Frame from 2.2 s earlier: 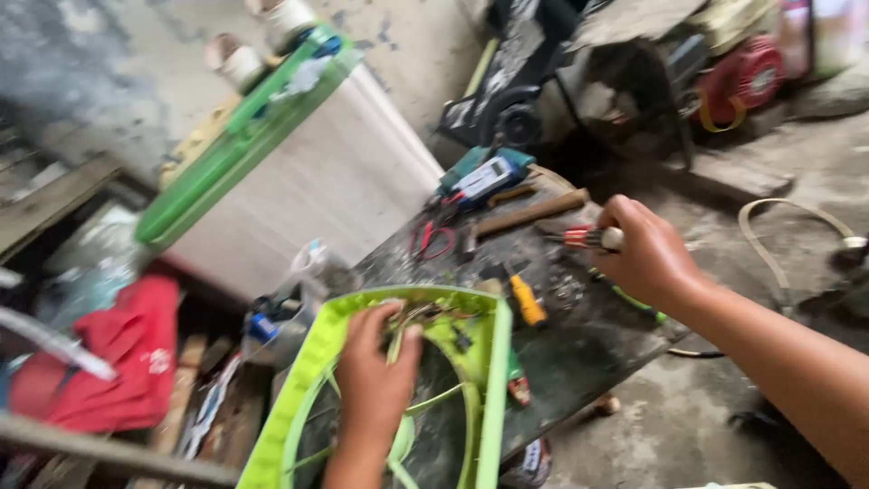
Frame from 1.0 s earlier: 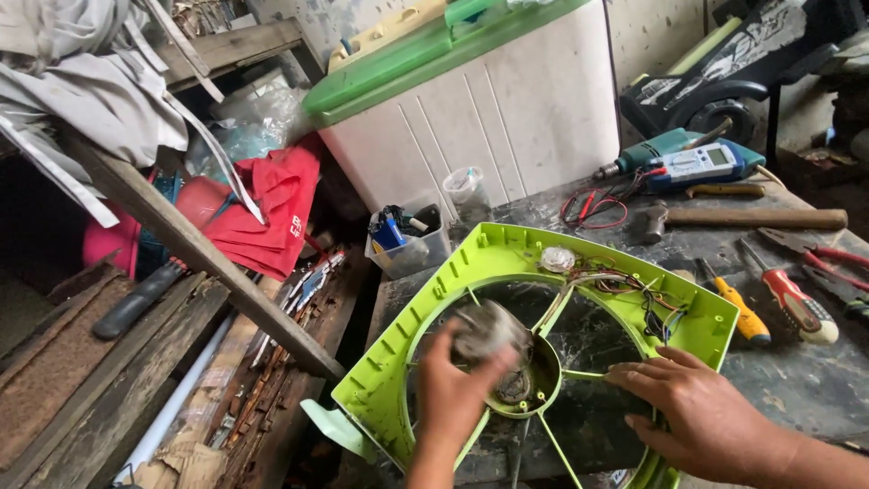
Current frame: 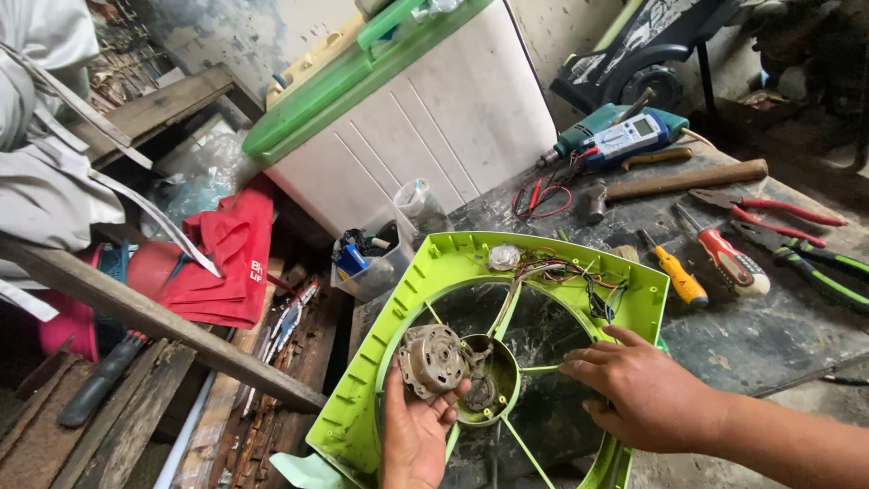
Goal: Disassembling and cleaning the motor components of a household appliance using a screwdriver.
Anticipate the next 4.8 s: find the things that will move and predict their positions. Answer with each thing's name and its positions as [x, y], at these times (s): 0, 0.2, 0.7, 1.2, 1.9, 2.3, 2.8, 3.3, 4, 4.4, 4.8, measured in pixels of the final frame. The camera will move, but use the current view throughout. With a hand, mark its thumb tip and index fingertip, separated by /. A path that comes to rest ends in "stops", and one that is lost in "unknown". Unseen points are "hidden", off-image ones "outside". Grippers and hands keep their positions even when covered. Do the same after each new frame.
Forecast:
round metal fan motor: [432, 360] [438, 362] [422, 359] [417, 363] [412, 362] [409, 367] [414, 371] stops
green paintbrush with red tip: [629, 257] [629, 257] [629, 257] [629, 257] [629, 257] [629, 257] [676, 263] [618, 208] [490, 341] [487, 339] [482, 352]
left hand: [391, 367]/[430, 357] [398, 368]/[429, 355] [389, 369]/[387, 355] [388, 372]/[406, 354] [380, 356]/[405, 356] [371, 372]/[414, 370] [387, 377]/[410, 365] [380, 377]/[400, 363] [379, 383]/[408, 366] [386, 378]/[416, 369] [384, 377]/[413, 367]
right hand: [591, 407]/[560, 369] [590, 407]/[562, 369] [592, 406]/[562, 368] [597, 414]/[562, 372] [609, 320]/[599, 306] [681, 302]/[680, 307] [687, 274]/[683, 254] [667, 258]/[611, 184] [499, 337]/[519, 325] [498, 341]/[518, 328] [501, 351]/[516, 340]

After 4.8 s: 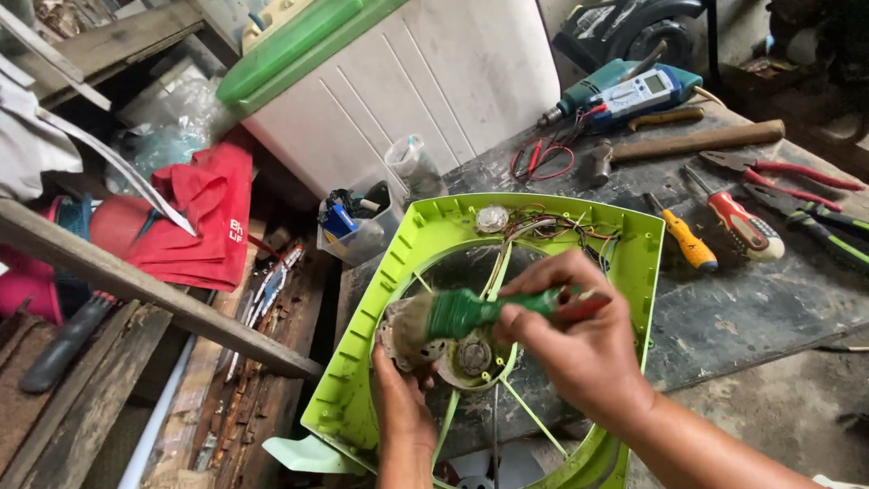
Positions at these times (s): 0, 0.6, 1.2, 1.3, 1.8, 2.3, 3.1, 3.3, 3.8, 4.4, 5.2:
green paintbrush with red tip: [489, 311] [530, 312] [532, 323] [519, 322] [550, 281] [504, 305] [502, 309] [497, 301] [509, 285] [490, 296] [503, 354]
left hand: [377, 339]/[407, 329] [379, 344]/[387, 329] [377, 343]/[407, 331] [373, 341]/[406, 329] [369, 329]/[397, 334] [371, 331]/[399, 338] [380, 334]/[409, 335] [383, 335]/[409, 332] [368, 335]/[395, 329] [392, 349]/[412, 348] [411, 350]/[410, 336]
right hand: [510, 311]/[527, 299] [535, 315]/[547, 304] [536, 320]/[547, 313] [532, 321]/[545, 309] [554, 276]/[570, 264] [513, 308]/[522, 296] [491, 324]/[497, 309] [496, 309]/[501, 303] [501, 286]/[515, 303] [506, 268]/[508, 278] [496, 372]/[496, 354]

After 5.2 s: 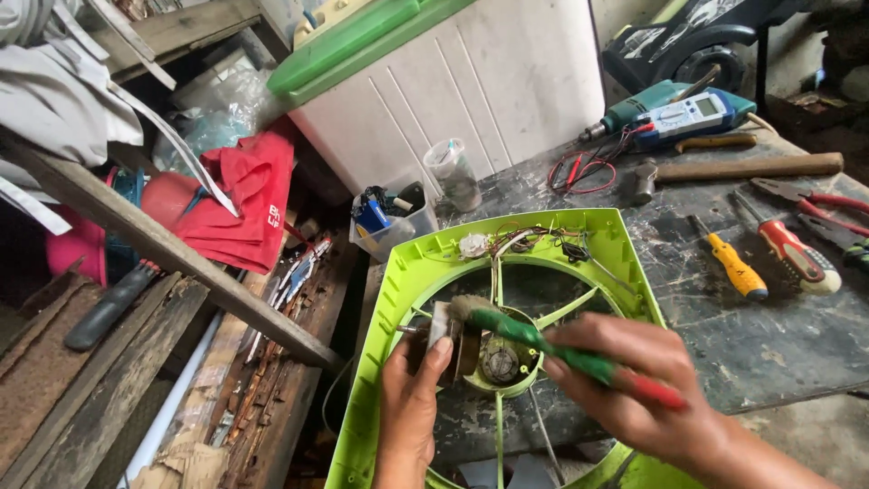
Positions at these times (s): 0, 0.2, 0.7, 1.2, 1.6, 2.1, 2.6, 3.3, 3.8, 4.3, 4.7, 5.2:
round metal fan motor: [449, 340] [436, 332] [438, 333] [429, 339] [442, 342] [439, 340] [440, 341] [456, 343] [473, 351] [476, 353] [489, 350] [483, 343]
green paintbrush with red tip: [557, 349] [548, 389] [576, 364] [562, 344] [576, 353] [562, 336] [568, 339] [674, 301] stops
left hand: [448, 343]/[445, 330] [429, 334]/[441, 331] [407, 332]/[432, 327] [399, 342]/[424, 332] [406, 345]/[426, 338] [405, 346]/[422, 340] [405, 347]/[424, 340] [475, 354]/[425, 303] [500, 373]/[419, 298] [504, 372]/[433, 304] [511, 369]/[457, 311] [511, 364]/[447, 300]
right hand: [545, 367]/[546, 349] [551, 415]/[547, 397] [566, 378]/[564, 370] [561, 370]/[556, 352] [567, 359]/[563, 354] [555, 351]/[553, 338] [559, 348]/[559, 337] [744, 314]/[670, 283] [468, 336]/[488, 327] [469, 331]/[498, 334] [714, 245]/[703, 251] [766, 281]/[786, 243]

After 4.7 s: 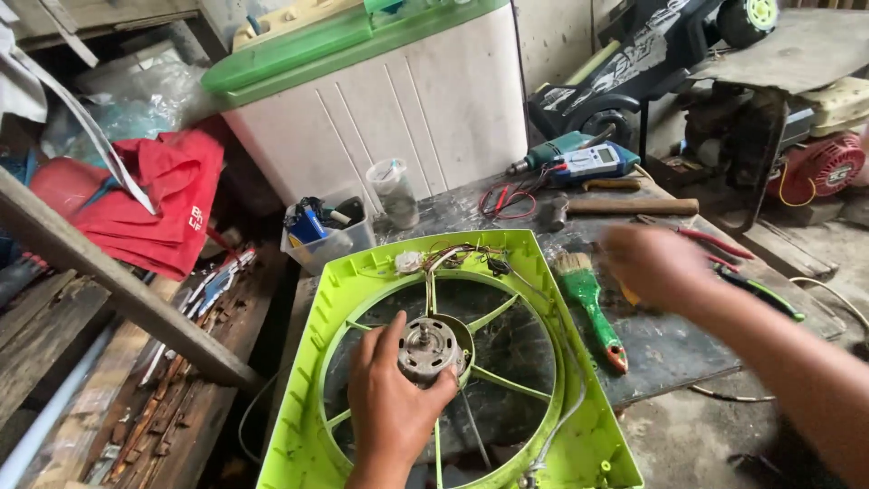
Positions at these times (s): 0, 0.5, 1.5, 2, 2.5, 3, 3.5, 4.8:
wooden-handled hammer: [625, 208] [625, 208] [599, 179] [551, 262] [519, 280] [506, 275] [524, 277] [653, 243]
left hand: [447, 366]/[399, 313] [449, 360]/[391, 301] [450, 364]/[389, 307] [453, 366]/[387, 308] [455, 366]/[358, 308] [450, 355]/[348, 294] [463, 363]/[366, 290] [395, 321]/[364, 305]
right hand: [611, 261]/[603, 267] [646, 295]/[659, 266] [591, 195]/[602, 172] [515, 262]/[516, 250] [460, 291]/[459, 261] [439, 294]/[425, 256] [456, 282]/[454, 232] [439, 380]/[415, 286]

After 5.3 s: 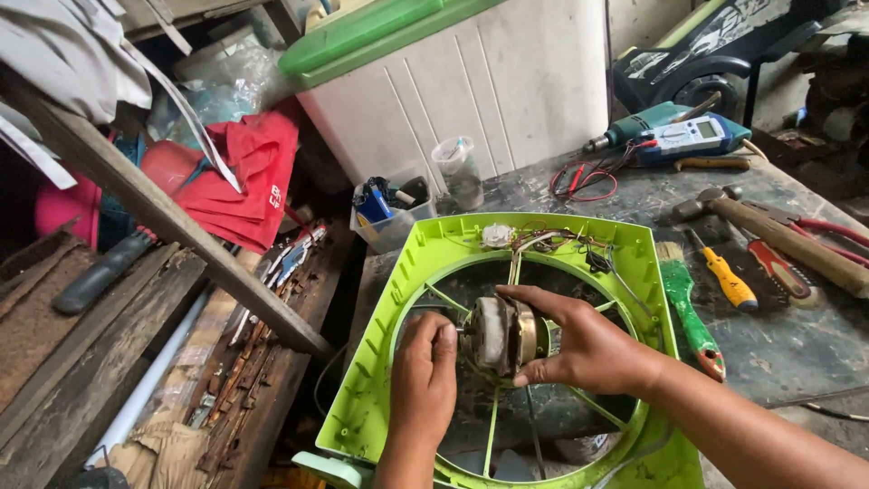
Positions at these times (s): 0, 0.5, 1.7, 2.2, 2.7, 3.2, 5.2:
round metal fan motor: [500, 336] [496, 337] [481, 332] [488, 329] [490, 325] [494, 337] [493, 343]
red and white flag-pattern screwdriver: [775, 265] [775, 265] [775, 265] [775, 265] [775, 265] [775, 265] [717, 223]
left hand: [449, 327]/[454, 342] [445, 322]/[447, 355] [488, 345]/[437, 291] [504, 366]/[450, 284] [504, 353]/[457, 272] [502, 351]/[472, 291] [510, 364]/[473, 295]
right hand: [515, 389]/[500, 288] [515, 380]/[499, 285] [503, 384]/[502, 293] [517, 367]/[511, 300] [590, 313]/[576, 266] [741, 246]/[737, 236] [761, 206]/[762, 164]

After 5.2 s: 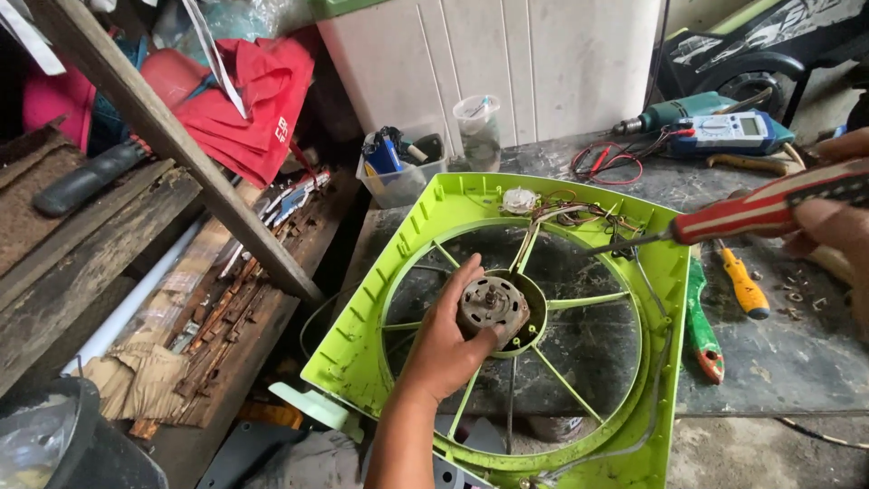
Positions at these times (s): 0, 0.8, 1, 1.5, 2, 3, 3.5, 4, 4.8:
round metal fan motor: [492, 306] [488, 314] [492, 309] [489, 313] [489, 314] [487, 312] [485, 320] [487, 319] [482, 327]
red and white flag-pattern screwdriver: [754, 212] [567, 267] [545, 265] [530, 265] [529, 273] [524, 274] [542, 277] [528, 299] [533, 306]
left hand: [506, 329]/[477, 254] [507, 323]/[507, 278] [509, 323]/[516, 329] [503, 325]/[510, 325] [504, 326]/[510, 332] [504, 326]/[509, 331] [485, 339]/[499, 317] [491, 328]/[496, 316] [482, 350]/[479, 321]
right hand: [806, 198]/[817, 154] [570, 274]/[564, 203] [548, 273]/[534, 199] [532, 269]/[518, 200] [532, 278]/[513, 206] [528, 285]/[513, 211] [514, 254]/[592, 251] [541, 316]/[515, 303] [532, 339]/[536, 321]

